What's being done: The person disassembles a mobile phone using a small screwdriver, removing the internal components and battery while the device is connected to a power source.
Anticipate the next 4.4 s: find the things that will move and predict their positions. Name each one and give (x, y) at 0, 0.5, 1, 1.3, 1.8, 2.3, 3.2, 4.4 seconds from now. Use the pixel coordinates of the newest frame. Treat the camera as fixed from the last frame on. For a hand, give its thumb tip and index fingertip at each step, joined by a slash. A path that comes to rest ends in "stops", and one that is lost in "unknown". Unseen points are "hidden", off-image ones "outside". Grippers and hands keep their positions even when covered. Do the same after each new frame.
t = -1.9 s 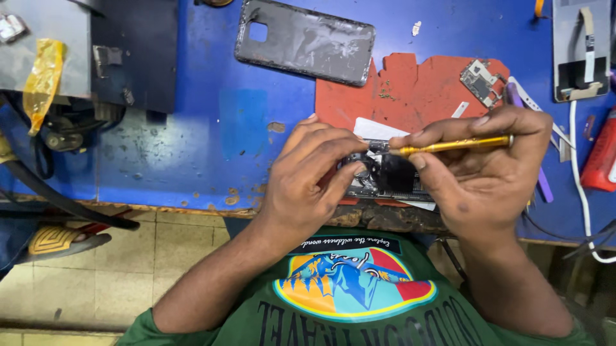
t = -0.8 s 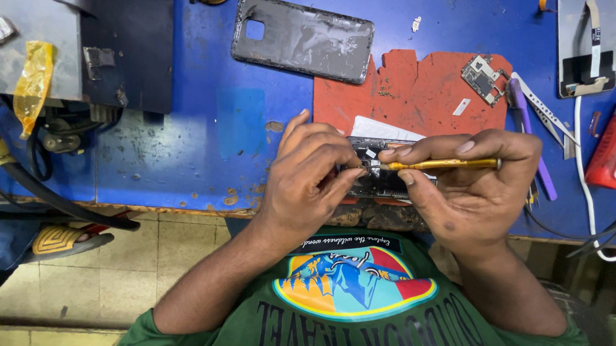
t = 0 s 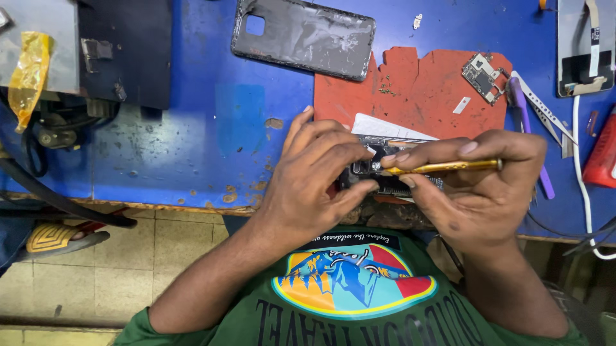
gold precision screwdriver: (435, 167) (419, 208) (405, 200) (397, 203) (420, 190) (444, 177) (439, 142) (421, 167)
left hand: (372, 188)/(366, 155) (358, 197)/(375, 140) (356, 196)/(375, 138) (358, 195)/(375, 137) (351, 195)/(374, 138) (358, 201)/(387, 133) (360, 170)/(358, 143) (359, 172)/(356, 155)
right hand: (417, 176)/(473, 148) (401, 209)/(438, 207) (386, 212)/(421, 196) (395, 213)/(420, 205) (395, 227)/(411, 225) (416, 181)/(450, 163) (423, 147)/(480, 125) (398, 175)/(446, 156)

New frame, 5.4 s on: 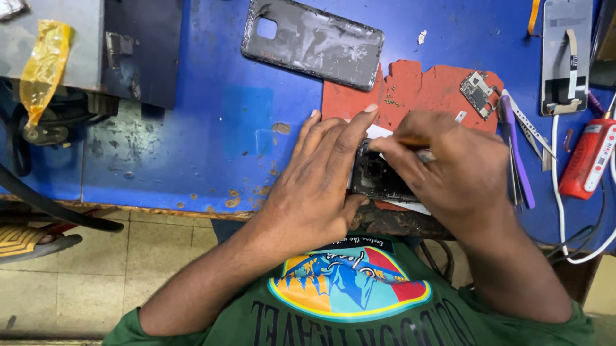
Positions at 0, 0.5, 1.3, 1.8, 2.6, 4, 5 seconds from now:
gold precision screwdriver: (412, 141) (410, 134) (448, 94) (470, 70) (439, 145) (412, 197) (384, 194)
opened black smartphone: (397, 178) (396, 175) (386, 175) (420, 173) (405, 172) (412, 167) (411, 170)
left hand: (356, 199)/(368, 108) (361, 201)/(367, 108) (357, 198)/(368, 109) (374, 195)/(374, 107) (358, 164)/(355, 146) (356, 201)/(383, 126) (365, 194)/(377, 119)
right hand: (379, 149)/(399, 135) (382, 142)/(411, 124) (377, 157)/(394, 139) (450, 76)/(502, 53) (420, 152)/(476, 131) (395, 196)/(433, 189) (370, 201)/(395, 190)

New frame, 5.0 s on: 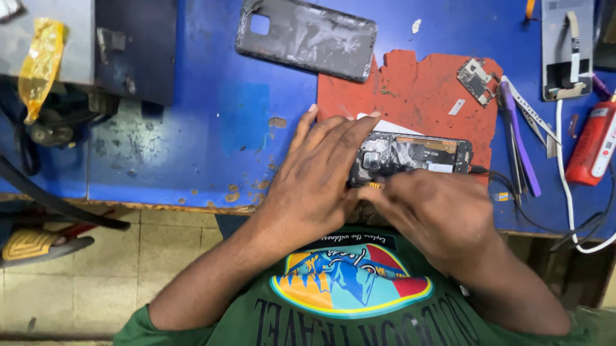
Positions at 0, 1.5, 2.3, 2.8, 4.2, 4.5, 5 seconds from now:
gold precision screwdriver: (381, 187) (456, 69) (428, 141) (424, 165) (387, 177) (395, 174) (378, 180)
left hand: (364, 189)/(373, 112) (369, 195)/(377, 116) (357, 169)/(358, 150) (354, 164)/(349, 158) (353, 193)/(370, 117) stops
right hand: (368, 195)/(392, 182) (439, 76)/(481, 58) (414, 150)/(465, 126) (404, 172)/(457, 156) (382, 185)/(394, 173) (365, 176)/(401, 153) (374, 190)/(394, 180)

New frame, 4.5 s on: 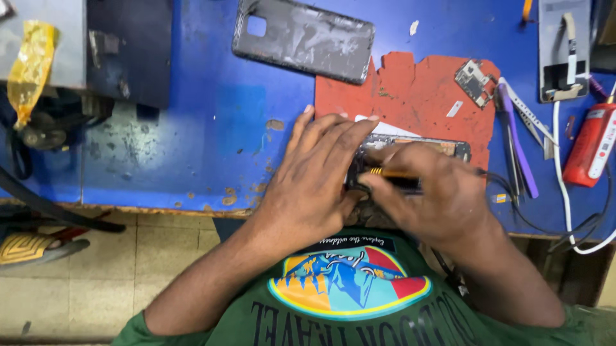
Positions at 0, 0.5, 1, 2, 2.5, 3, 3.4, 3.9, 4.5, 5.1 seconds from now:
gold precision screwdriver: (395, 174) (378, 179) (421, 149) (434, 142) (425, 149) (454, 163) (437, 178) (414, 174) (420, 169) (405, 173)
left hand: (355, 193)/(371, 117) (355, 193)/(373, 115) (361, 199)/(374, 115) (363, 168)/(356, 139) (353, 160)/(352, 155) (348, 161)/(352, 153) (353, 189)/(366, 174) (353, 189)/(365, 173) (354, 189)/(365, 176) (351, 182)/(360, 170)
right hand: (365, 176)/(401, 153) (373, 190)/(394, 179) (395, 161)/(412, 147) (416, 149)/(469, 130) (407, 157)/(456, 138) (431, 165)/(491, 152) (415, 177)/(450, 170) (407, 185)/(433, 170) (395, 171)/(426, 157) (399, 183)/(418, 173)

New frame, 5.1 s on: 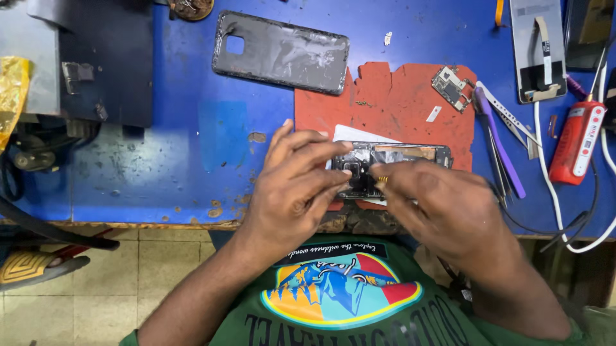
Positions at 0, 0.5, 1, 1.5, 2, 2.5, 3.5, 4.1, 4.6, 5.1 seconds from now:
gold precision screwdriver: (385, 180) (402, 186) (392, 189) (391, 185) (381, 192) (370, 188) (381, 186) (410, 99) (418, 145) (409, 156)
left hand: (336, 191)/(343, 179) (341, 188)/(327, 180) (337, 187)/(326, 181) (349, 203)/(344, 163) (343, 207)/(356, 131) (351, 204)/(352, 127) (344, 205)/(355, 128) (348, 181)/(334, 121) (343, 179)/(341, 148) (341, 178)/(339, 171)
right hand: (381, 190)/(396, 179) (383, 193)/(430, 176) (375, 194)/(419, 181) (372, 193)/(412, 173) (367, 194)/(390, 190) (358, 197)/(388, 181) (360, 190)/(383, 174) (398, 104)/(428, 81) (402, 150)/(447, 127) (398, 164)/(441, 140)

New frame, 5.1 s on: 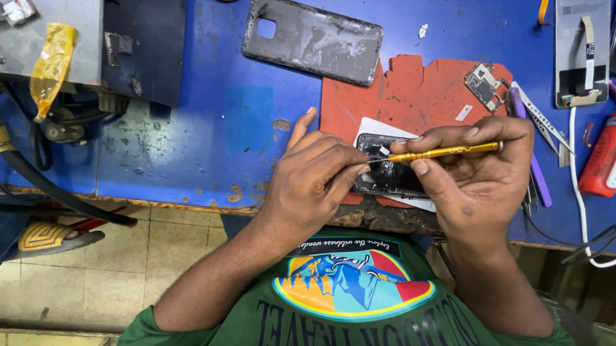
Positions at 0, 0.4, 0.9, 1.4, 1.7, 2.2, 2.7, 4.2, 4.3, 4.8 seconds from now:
gold precision screwdriver: (435, 153) (433, 159) (433, 160) (439, 147) (428, 143) hidden hidden (423, 171) (433, 174) (407, 205)
left hand: (362, 171)/(361, 164) (360, 168)/(359, 162) (352, 166)/(362, 157) (354, 168)/(359, 159) (354, 175)/(363, 164) (354, 175)/(361, 166) (351, 175)/(359, 167) (357, 171)/(351, 165) (358, 170)/(351, 164) (353, 180)/(359, 170)
right hand: (422, 160)/(471, 138) (417, 163)/(467, 147) (415, 165)/(468, 147) (419, 150)/(464, 133) (401, 145)/(437, 126) (387, 145)/(406, 128) (385, 146)/(401, 127) (401, 176)/(454, 157) (412, 179)/(469, 163) (391, 206)/(425, 201)

